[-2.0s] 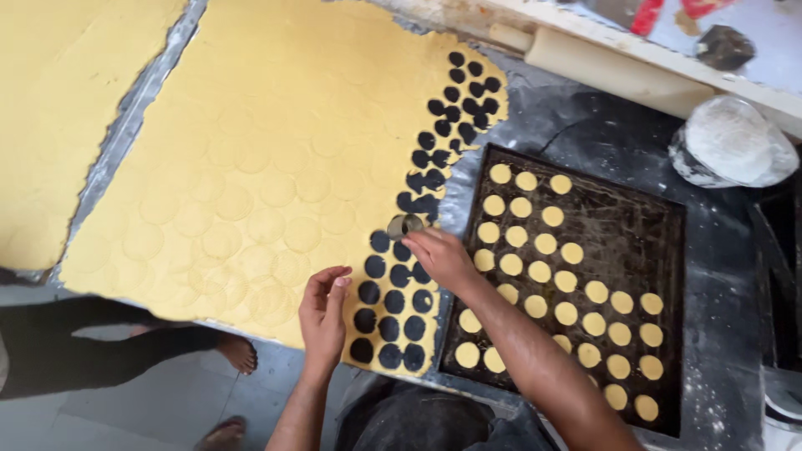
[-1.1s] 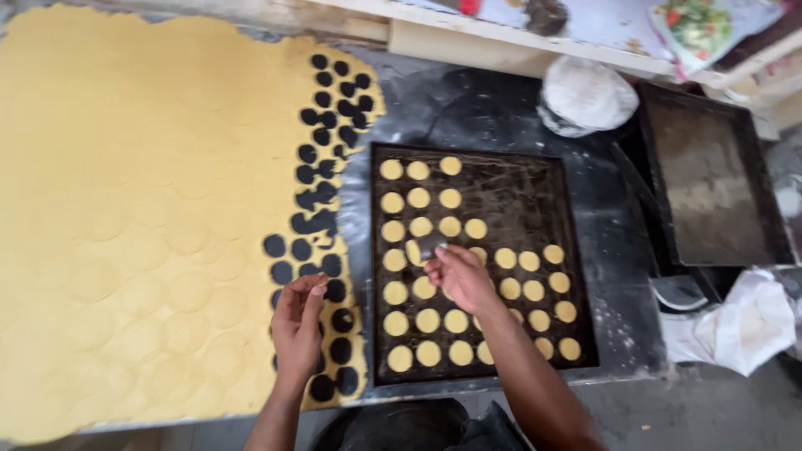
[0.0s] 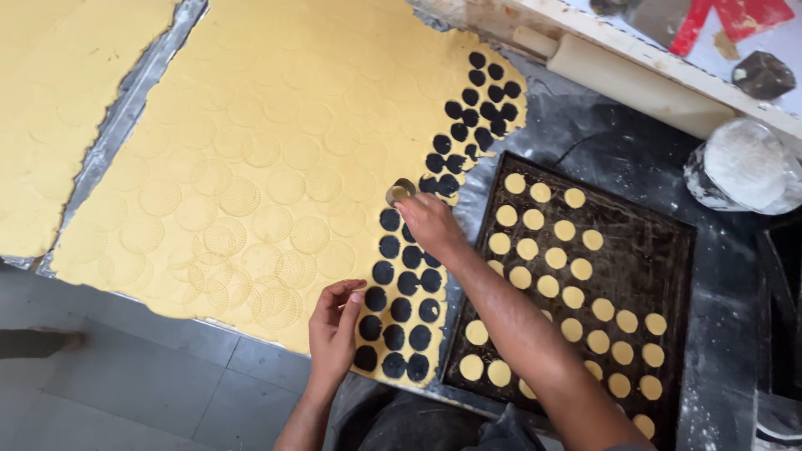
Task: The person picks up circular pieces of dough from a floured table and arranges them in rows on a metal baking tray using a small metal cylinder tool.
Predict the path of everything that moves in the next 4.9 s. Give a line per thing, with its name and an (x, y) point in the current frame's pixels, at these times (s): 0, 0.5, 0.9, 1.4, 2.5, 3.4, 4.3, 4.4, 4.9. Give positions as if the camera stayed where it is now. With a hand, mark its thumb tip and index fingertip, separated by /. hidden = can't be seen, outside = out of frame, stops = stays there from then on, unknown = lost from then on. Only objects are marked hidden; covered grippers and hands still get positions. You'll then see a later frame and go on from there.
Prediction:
small metal cylinder cutter: (401, 193) (461, 224) (624, 215) (453, 202) (619, 298) (432, 157) (634, 300) (663, 302) (528, 227)
round yellow dough piece: hidden (449, 226) (522, 222) (615, 217) stops
round yellow dough piece: hidden hidden hidden hidden (602, 291) (617, 279) stops
round yellow dough piece: hidden hidden hidden hidden hidden hidden (606, 292) (635, 291) (640, 291)
left hand: (358, 296)/(359, 285) (402, 288)/(404, 279) (428, 300)/(428, 289) (412, 288)/(413, 278) (474, 311)/(473, 303) (397, 294)/(398, 281) (472, 317)/(474, 309) (481, 325)/(482, 314) (451, 304)/(451, 294)
right hand: (400, 208)/(405, 207) (482, 221)/(472, 224) (612, 227)/(617, 223) (456, 219)/(456, 213) (615, 311)/(609, 303) (428, 172)/(430, 170) (632, 315)/(631, 308) (651, 316)/(654, 309) (526, 245)/(532, 238)

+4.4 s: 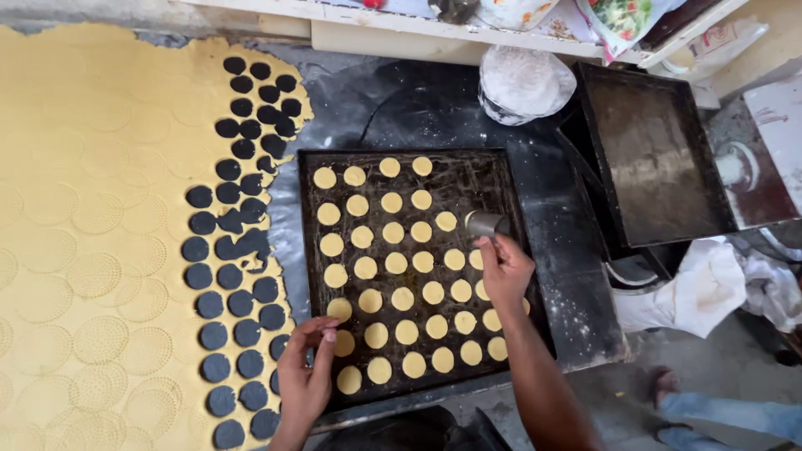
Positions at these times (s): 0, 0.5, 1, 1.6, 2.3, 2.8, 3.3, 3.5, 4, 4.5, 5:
small metal cylinder cutter: (486, 224) (341, 215) (199, 164) (384, 225) (509, 200) (488, 204) (464, 201) (460, 196) (302, 182) (224, 140) (286, 177)
round yellow dough piece: (470, 222) (475, 219) (475, 219) (475, 219) (475, 219) (475, 219) (459, 218) (451, 218) (468, 224) stops
round yellow dough piece: hidden hidden hidden (368, 227) (494, 214) (505, 219) (472, 220) (472, 220) (497, 221) stops
left hand: (331, 332)/(331, 321) (292, 329)/(293, 317) (236, 299)/(223, 275) (336, 266)/(328, 247) (439, 255)/(432, 228) (452, 233)/(454, 212) (450, 233)/(453, 211) (443, 230)/(440, 208) (293, 232)/(275, 213) (229, 252)/(216, 236) (231, 264)/(240, 249)
right hand: (482, 242)/(483, 234) (346, 233)/(350, 223) (196, 174)/(211, 174) (404, 224)/(395, 231) (505, 220)/(514, 209) (489, 228)/(497, 204) (465, 232)/(475, 203) (465, 211)/(472, 198) (308, 201)/(312, 195) (223, 154)/(230, 150) (298, 165)/(296, 176)

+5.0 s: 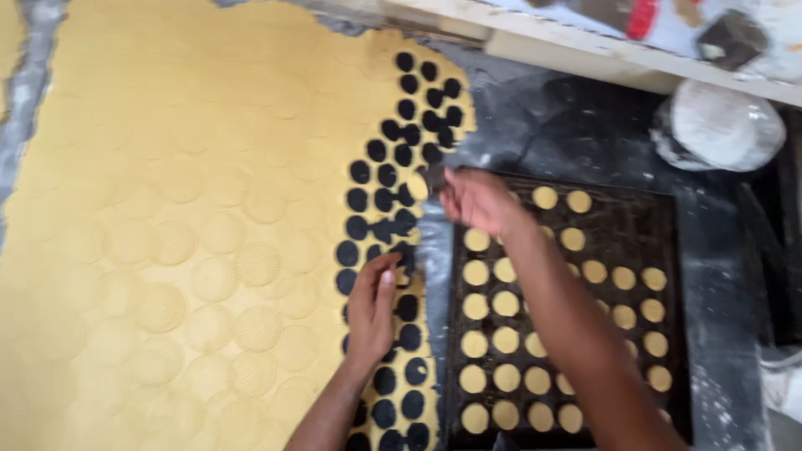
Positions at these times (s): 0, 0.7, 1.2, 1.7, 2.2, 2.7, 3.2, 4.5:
small metal cylinder cutter: (432, 182) (610, 243) (450, 179) (366, 109) (499, 201) (637, 237) (481, 190) (626, 255)
round yellow dough piece: (417, 185) (598, 232) (607, 237) stops
round yellow dough piece: hidden hidden hidden hidden (484, 205) (638, 236) (628, 240) (628, 240)
left hand: (388, 275)/(393, 258) (512, 306)/(509, 289) (434, 286)/(433, 269) (376, 274)/(376, 260) (449, 274)/(449, 258) (492, 286)/(491, 269) (438, 286)/(435, 267) (479, 303)/(474, 283)
right hand: (448, 171)/(444, 183) (601, 258)/(609, 259) (452, 199)/(455, 190) (360, 124)/(370, 124) (523, 199)/(513, 206) (625, 251)/(634, 248) (481, 210)/(485, 201) (629, 266)/(619, 265)

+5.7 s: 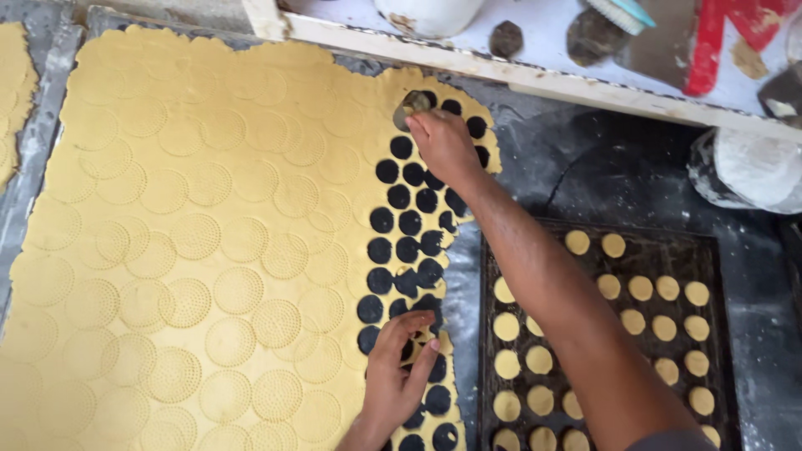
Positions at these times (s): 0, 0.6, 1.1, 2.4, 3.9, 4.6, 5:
small metal cylinder cutter: (411, 109) (498, 217) (642, 246) (407, 91) (700, 312) (462, 431) outside
round yellow dough piece: hidden (477, 220) hidden hidden (640, 215) stops
round yellow dough piece: hidden hidden hidden (399, 99) (662, 219) stops
left hand: (433, 341)/(427, 323) (477, 343)/(474, 324) (542, 368)/(537, 347) (420, 340)/(412, 320) (559, 394)/(552, 371) (361, 426)/(361, 404) (322, 436)/(325, 415)
right hand: (410, 124)/(415, 124) (521, 211)/(514, 221) (633, 264)/(642, 261) (420, 80)/(415, 85) (695, 335)/(690, 320) outside/(474, 440) outside

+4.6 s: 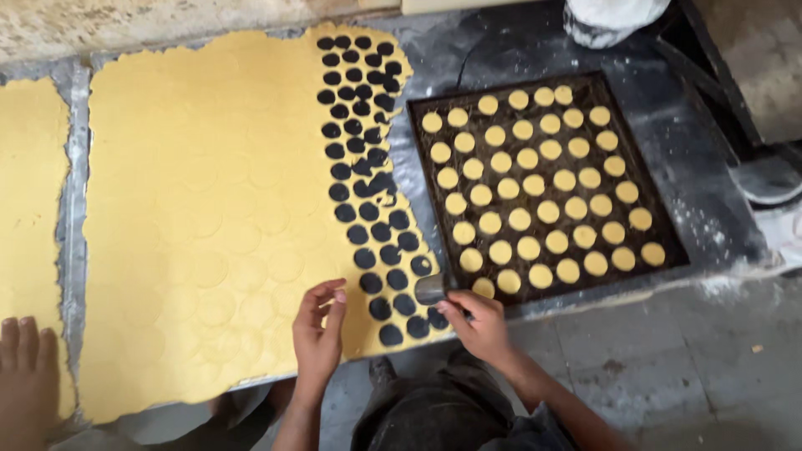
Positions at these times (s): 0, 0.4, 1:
small metal cylinder cutter: (431, 289) (379, 336) (373, 314)
left hand: (342, 295)/(341, 284) (316, 312)/(317, 300) (309, 311)/(311, 299)
right hand: (444, 304)/(444, 295) (385, 355)/(388, 344) (381, 311)/(377, 321)

